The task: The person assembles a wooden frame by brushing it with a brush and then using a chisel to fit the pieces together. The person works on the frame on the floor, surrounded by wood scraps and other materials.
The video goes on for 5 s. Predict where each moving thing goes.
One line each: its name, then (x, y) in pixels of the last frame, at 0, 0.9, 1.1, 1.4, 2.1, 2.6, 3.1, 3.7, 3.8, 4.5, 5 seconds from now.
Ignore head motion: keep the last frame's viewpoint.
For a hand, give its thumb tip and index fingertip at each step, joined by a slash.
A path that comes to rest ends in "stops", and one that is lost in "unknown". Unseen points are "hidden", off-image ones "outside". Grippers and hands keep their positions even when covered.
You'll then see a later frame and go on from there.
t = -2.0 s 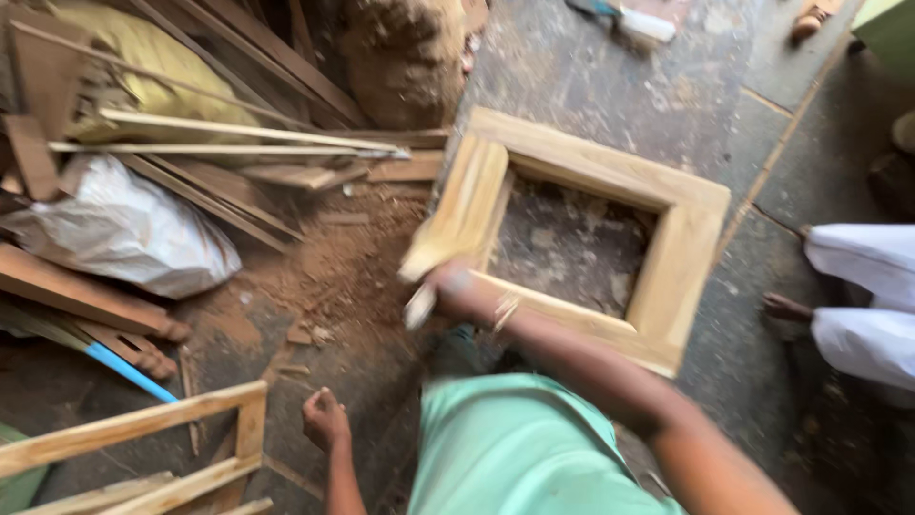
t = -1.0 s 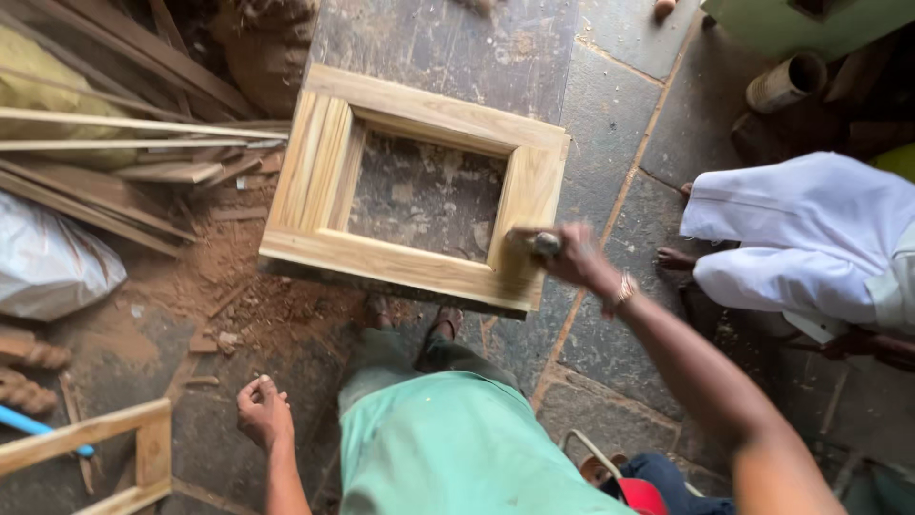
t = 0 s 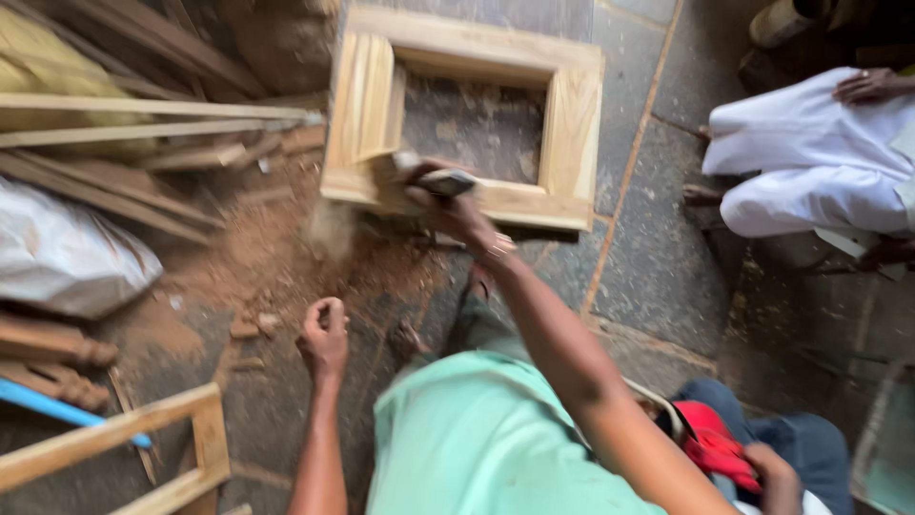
paint brush with pale bristles: (417, 177) (361, 133) (367, 151) (393, 7) (343, 169) (337, 142) (356, 107) (486, 43) (572, 21) (533, 174) (545, 158)
left hand: (333, 306)/(332, 307) (338, 409)/(353, 423) (340, 340)/(353, 354) (301, 276)/(313, 292) (298, 303)/(306, 319) (288, 292)/(293, 307) (271, 298)/(276, 313) (266, 272)/(269, 284) (267, 269)/(270, 280) (280, 273)/(281, 285) (283, 212)/(287, 220)
right hand: (440, 190)/(432, 181) (366, 141)/(360, 142) (386, 158)/(376, 149) (395, 50)/(380, 37) (361, 136)/(351, 141) (357, 114)/(342, 118) (357, 88)/(358, 96) (473, 56)/(478, 42) (539, 22)/(544, 15) (555, 177)/(539, 164) (548, 142)/(540, 137)

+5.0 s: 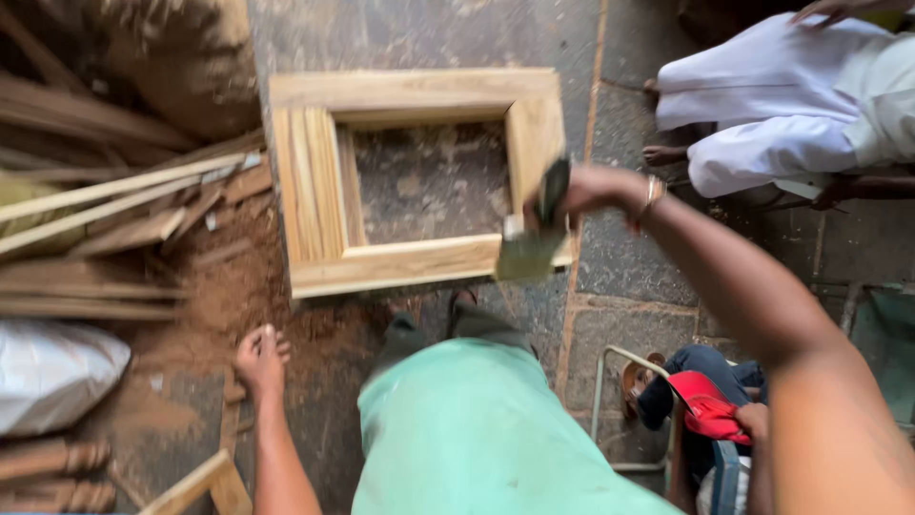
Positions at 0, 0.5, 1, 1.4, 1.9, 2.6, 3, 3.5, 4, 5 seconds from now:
paint brush with pale bristles: (539, 222) (529, 158) (525, 212) (461, 259) (559, 157) (620, 150) (721, 244) (681, 123) (600, 54) (590, 210)
pale yellowish wooden frame: (422, 180) (422, 180) (422, 180) (422, 180) (422, 180) (432, 174) (432, 174) (418, 63) (405, 48) (407, 121)
left hand: (272, 327)/(278, 330) (300, 424)/(305, 431) (265, 347)/(269, 350) (253, 345)/(256, 349) (271, 249)/(269, 246) (462, 278)/(456, 228) (441, 261)/(458, 227) outside outside outside/(399, 3)
right hand: (539, 206)/(528, 201) (526, 179)/(529, 179) (489, 206)/(503, 207) (468, 261)/(459, 257) (566, 145)/(567, 151) (611, 185)/(605, 176) (722, 272)/(723, 253) (625, 162)/(623, 157) (547, 101)/(536, 76) (561, 243)/(560, 233)

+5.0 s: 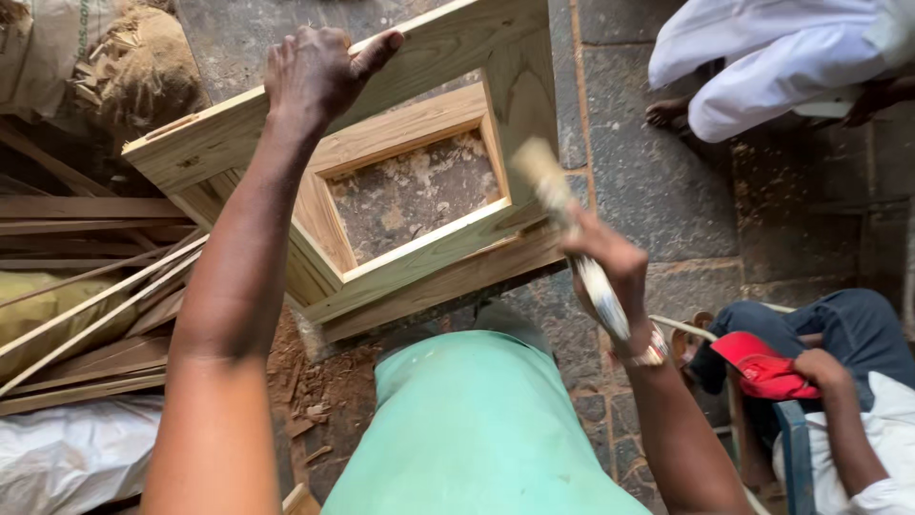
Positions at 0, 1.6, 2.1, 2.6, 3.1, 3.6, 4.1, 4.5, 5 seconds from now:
paint brush with pale bristles: (572, 229) (288, 377) (392, 315) (502, 303) (577, 281) (573, 295) (615, 291) (740, 260) (719, 255)
pale yellowish wooden frame: (379, 172) (401, 181) (390, 177) (386, 182) (348, 74) (389, 129) (370, 129) stops
light brown wooden frame: (415, 215) (415, 215) (415, 215) (415, 215) (415, 215) (415, 215) (418, 225) (412, 237) (398, 283)
left hand: (394, 50)/(333, 75) (402, 22)/(410, 10) (400, 46)/(345, 94) (406, 71)/(348, 83) (394, 48)/(353, 25) (443, 214)/(410, 175) (460, 314)/(448, 263) (437, 324)/(431, 281) (419, 331)/(430, 266)
right hand: (550, 267)/(547, 258) (283, 361)/(276, 365) (432, 330)/(408, 319) (510, 313)/(504, 312) (570, 296)/(573, 291) (571, 310)/(571, 301) (611, 303)/(605, 304) (721, 265)/(728, 272) (702, 270)/(714, 272)

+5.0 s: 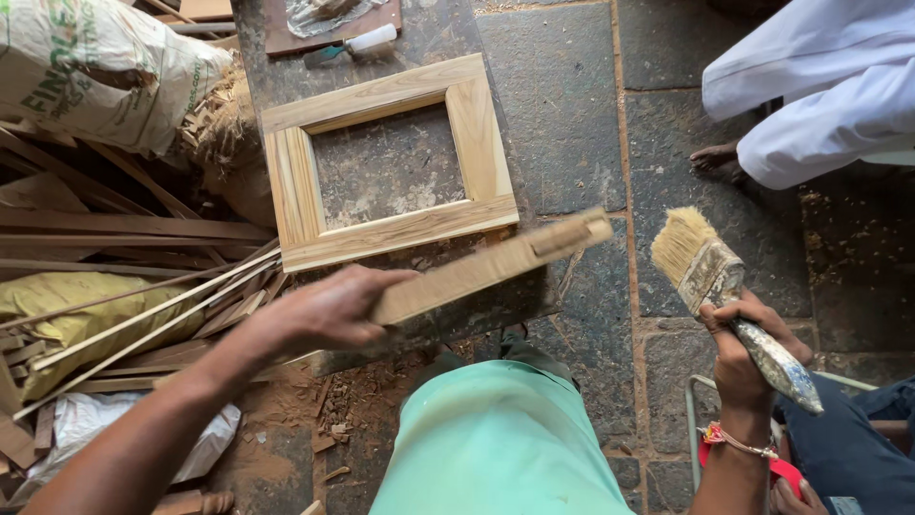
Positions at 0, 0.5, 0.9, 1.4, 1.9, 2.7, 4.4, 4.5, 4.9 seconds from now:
paint brush with pale bristles: (723, 298) (656, 206) (316, 336) (416, 295) (454, 175) (432, 192) (407, 322) (393, 325) (451, 261)
light brown wooden frame: (400, 300) (366, 200) (353, 149) (339, 179) (342, 186) (354, 184) (345, 194) (355, 182) (362, 181)
left hand: (399, 342)/(423, 285) (356, 222)/(355, 172) (303, 70)/(311, 80) (325, 117)/(313, 92) (340, 129)/(323, 97) (351, 137)/(328, 115) (324, 127)/(316, 118) (327, 127)/(323, 118) (340, 122)/(317, 81)
right hand: (706, 313)/(718, 316) (628, 249)/(636, 251) (340, 335)/(325, 326) (392, 286)/(372, 264) (459, 219)/(441, 206) (433, 233)/(421, 224) (419, 385)/(406, 348) (427, 369)/(413, 341) (453, 284)/(451, 288)

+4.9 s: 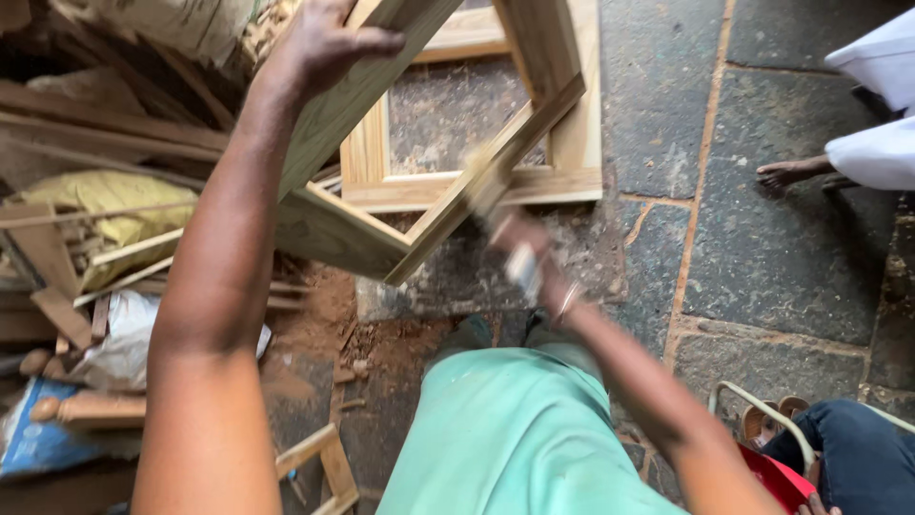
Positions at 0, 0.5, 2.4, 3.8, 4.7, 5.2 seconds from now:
paint brush with pale bristles: (503, 226) (549, 180) (358, 314) (757, 263) (563, 264) (526, 262)
light brown wooden frame: (426, 122) (423, 117) (404, 93) (476, 149) (466, 194) (466, 193)
left hand: (410, 46)/outside (391, 48)/(367, 26) (391, 1)/outside (488, 155)/(528, 116) (397, 265)/(366, 250) (398, 295)/(369, 284)
right hand: (501, 252)/(497, 255) (565, 198)/(579, 170) (386, 313)/(381, 321) (741, 273)/(744, 271) (547, 279)/(540, 266) (497, 278)/(480, 257)

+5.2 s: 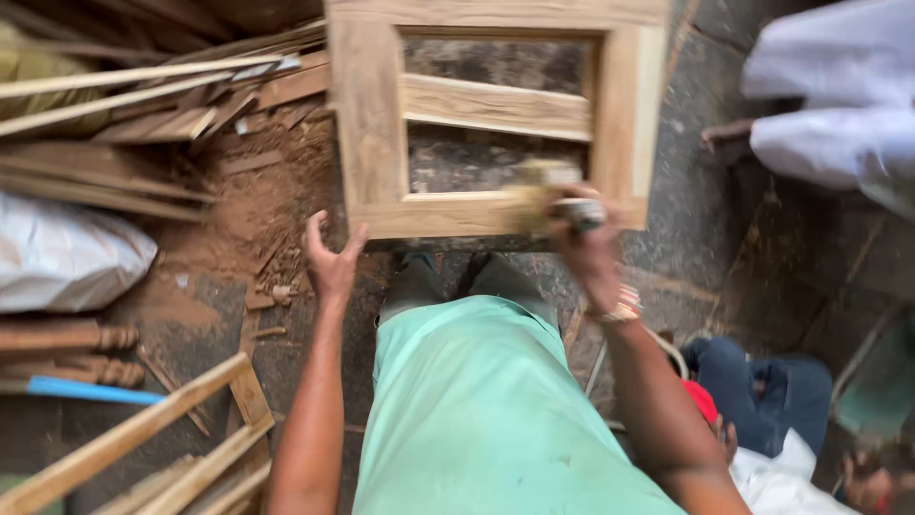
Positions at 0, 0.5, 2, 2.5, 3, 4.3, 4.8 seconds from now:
paint brush with pale bristles: (555, 207) (395, 66) (581, 5) outside (697, 2) outside outside
light brown wooden frame: (497, 112) (506, 106) (497, 116) (497, 118) (486, 120) (467, 117) (476, 115)
left hand: (365, 224)/(325, 205) (375, 223)/(346, 216) (369, 225)/(350, 215) (370, 218)/(352, 209) (363, 220)/(346, 212) (403, 135)/(369, 101) (413, 108)/(378, 74)
right hand: (515, 220)/(502, 194) (402, 93)/(387, 91) (548, 7)/outside outside outside outside outside

